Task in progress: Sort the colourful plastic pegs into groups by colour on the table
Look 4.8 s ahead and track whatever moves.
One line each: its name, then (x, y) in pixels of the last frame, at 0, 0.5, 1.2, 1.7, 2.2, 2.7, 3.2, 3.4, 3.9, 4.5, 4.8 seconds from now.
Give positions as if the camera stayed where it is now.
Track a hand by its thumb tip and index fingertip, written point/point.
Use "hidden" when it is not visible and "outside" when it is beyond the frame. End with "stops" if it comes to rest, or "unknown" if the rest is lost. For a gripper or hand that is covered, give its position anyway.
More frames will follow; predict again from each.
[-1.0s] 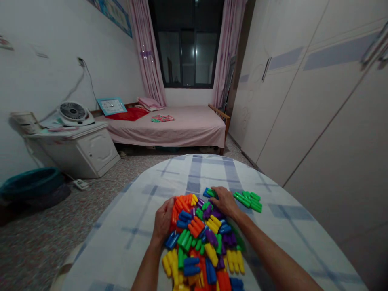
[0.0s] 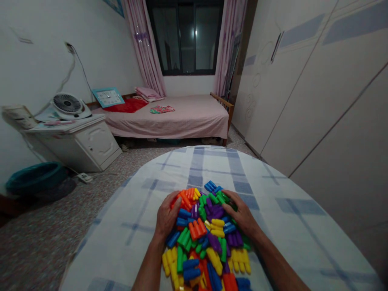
green peg block: (223, 199) (231, 207) (235, 211) (243, 205) hidden hidden hidden hidden hidden hidden hidden
green peg block: hidden hidden (220, 192) (220, 192) (220, 192) (218, 193) (237, 194) (234, 193) (228, 192) hidden hidden
right hand: (224, 204)/(220, 193) (234, 197)/(230, 194) (242, 196)/(242, 187) (241, 197)/(245, 186) (231, 201)/(225, 189) (227, 203)/(217, 195) (237, 199)/(232, 192) (237, 196)/(243, 185) (239, 194)/(240, 183) (229, 200)/(223, 197) (242, 222)/(232, 208)

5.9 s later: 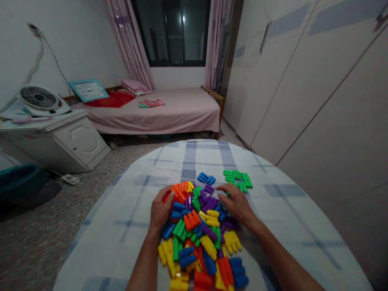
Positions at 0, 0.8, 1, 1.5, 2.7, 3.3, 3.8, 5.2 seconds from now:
green peg block: (198, 192) (201, 196) (213, 183) (238, 175) hidden hidden hidden hidden
green peg block: hidden hidden hidden hidden (219, 183) (190, 183) (190, 183) (247, 181)
purple peg block: hidden hidden hidden (233, 187) (214, 192) (183, 192) (183, 191) (183, 194)
right hand: (220, 194)/(216, 190) (205, 200)/(201, 194) (214, 188)/(215, 183) (235, 177)/(236, 175) (219, 184)/(222, 181) (191, 185)/(191, 182) (193, 188)/(191, 182) (246, 184)/(243, 177)

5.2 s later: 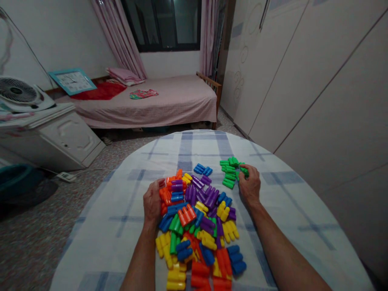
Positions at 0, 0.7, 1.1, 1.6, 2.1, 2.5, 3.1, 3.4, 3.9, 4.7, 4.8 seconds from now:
purple peg block: (177, 186) (177, 186) (177, 186) (177, 186) (177, 186) (177, 186) (177, 186) (177, 186) (177, 186) (184, 160) (187, 159)
blue peg block: (224, 199) (224, 199) (224, 199) (224, 199) (224, 199) (222, 195) (214, 172) (206, 170) stops
left hand: (156, 183)/(164, 181) (155, 187)/(165, 186) (162, 192)/(169, 194) (159, 202)/(162, 195) (166, 176)/(170, 175) (165, 174)/(168, 174) (165, 174)/(169, 174) (165, 174)/(169, 174) (173, 177)/(175, 175) (187, 157)/(185, 158) (189, 156)/(187, 156)
right hand: (243, 174)/(240, 167) (238, 190)/(241, 176) (249, 219)/(246, 206) (250, 214)/(245, 203) unknown

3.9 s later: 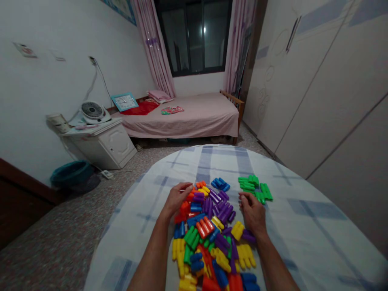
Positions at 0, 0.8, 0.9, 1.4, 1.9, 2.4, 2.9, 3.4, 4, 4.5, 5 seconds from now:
purple peg block: (198, 197) (204, 174) (206, 173) (208, 179) stops
blue peg block: (224, 185) (224, 185) (224, 185) (224, 185) (224, 185) (228, 183) (226, 174) stops
blue peg block: (216, 184) (216, 184) (216, 184) (216, 184) (216, 184) (219, 177) (221, 170) (220, 167) (218, 162) stops
blue peg block: (196, 208) (196, 208) (196, 208) (196, 208) (196, 208) hidden hidden hidden hidden hidden (201, 220)
left hand: (193, 188)/(194, 186) (207, 170)/(205, 171) (209, 170)/(207, 170) (200, 203)/(201, 199) (216, 187)/(218, 178) (226, 190)/(229, 181) (222, 175)/(222, 169) (215, 172)/(219, 163) (217, 178)/(219, 174) (203, 213)/(207, 208) (207, 231)/(212, 222)

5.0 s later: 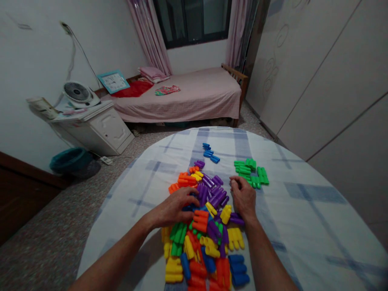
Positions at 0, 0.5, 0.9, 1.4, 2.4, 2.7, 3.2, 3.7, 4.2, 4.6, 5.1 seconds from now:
blue peg block: (190, 205) (195, 196) (204, 169) (219, 152) (209, 153) (209, 153) (209, 153) (209, 153) hidden hidden hidden
blue peg block: (206, 212) (206, 212) (206, 212) (206, 212) (201, 208) (164, 193) (170, 214) (181, 180) (208, 149) (204, 157) (204, 157)
blue peg block: (239, 270) (239, 270) (239, 270) (239, 270) (239, 270) (239, 270) (239, 270) (239, 270) (239, 270) (239, 270) (207, 243)
left hand: (195, 217)/(201, 208) (195, 195)/(196, 192) (205, 166)/(204, 165) (221, 154)/(223, 152) (202, 213)/(208, 206) (169, 191)/(173, 191) (176, 218)/(172, 209) (187, 180)/(184, 176) (213, 149)/(209, 147) (217, 201)/(222, 200) (247, 278)/(247, 269)

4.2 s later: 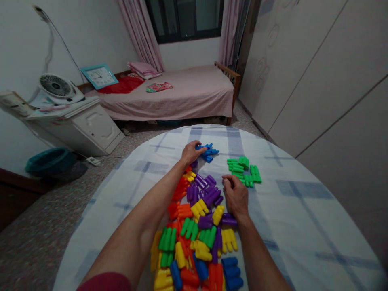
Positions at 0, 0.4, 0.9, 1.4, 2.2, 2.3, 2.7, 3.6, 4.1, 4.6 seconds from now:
blue peg block: (201, 148) (197, 156) (197, 156) (197, 156) hidden hidden hidden hidden hidden hidden
blue peg block: (232, 273) (232, 273) (201, 250) (170, 227) hidden hidden hidden hidden hidden hidden
blue peg block: (176, 274) (176, 274) (176, 274) (176, 274) hidden hidden hidden (178, 267) (188, 198) (194, 155)
blue peg block: (201, 268) (201, 268) (201, 268) (201, 268) (201, 268) (201, 268) (201, 268) (201, 268) (203, 263) (198, 156)
left hand: (206, 148)/(201, 145) (209, 203)/(214, 201) (240, 282)/(241, 272) (168, 222)/(178, 228) (181, 265)/(183, 266) (183, 264)/(186, 263) (182, 288)/(184, 273) (179, 271)/(180, 262) (199, 278)/(205, 269) (200, 160)/(199, 153)

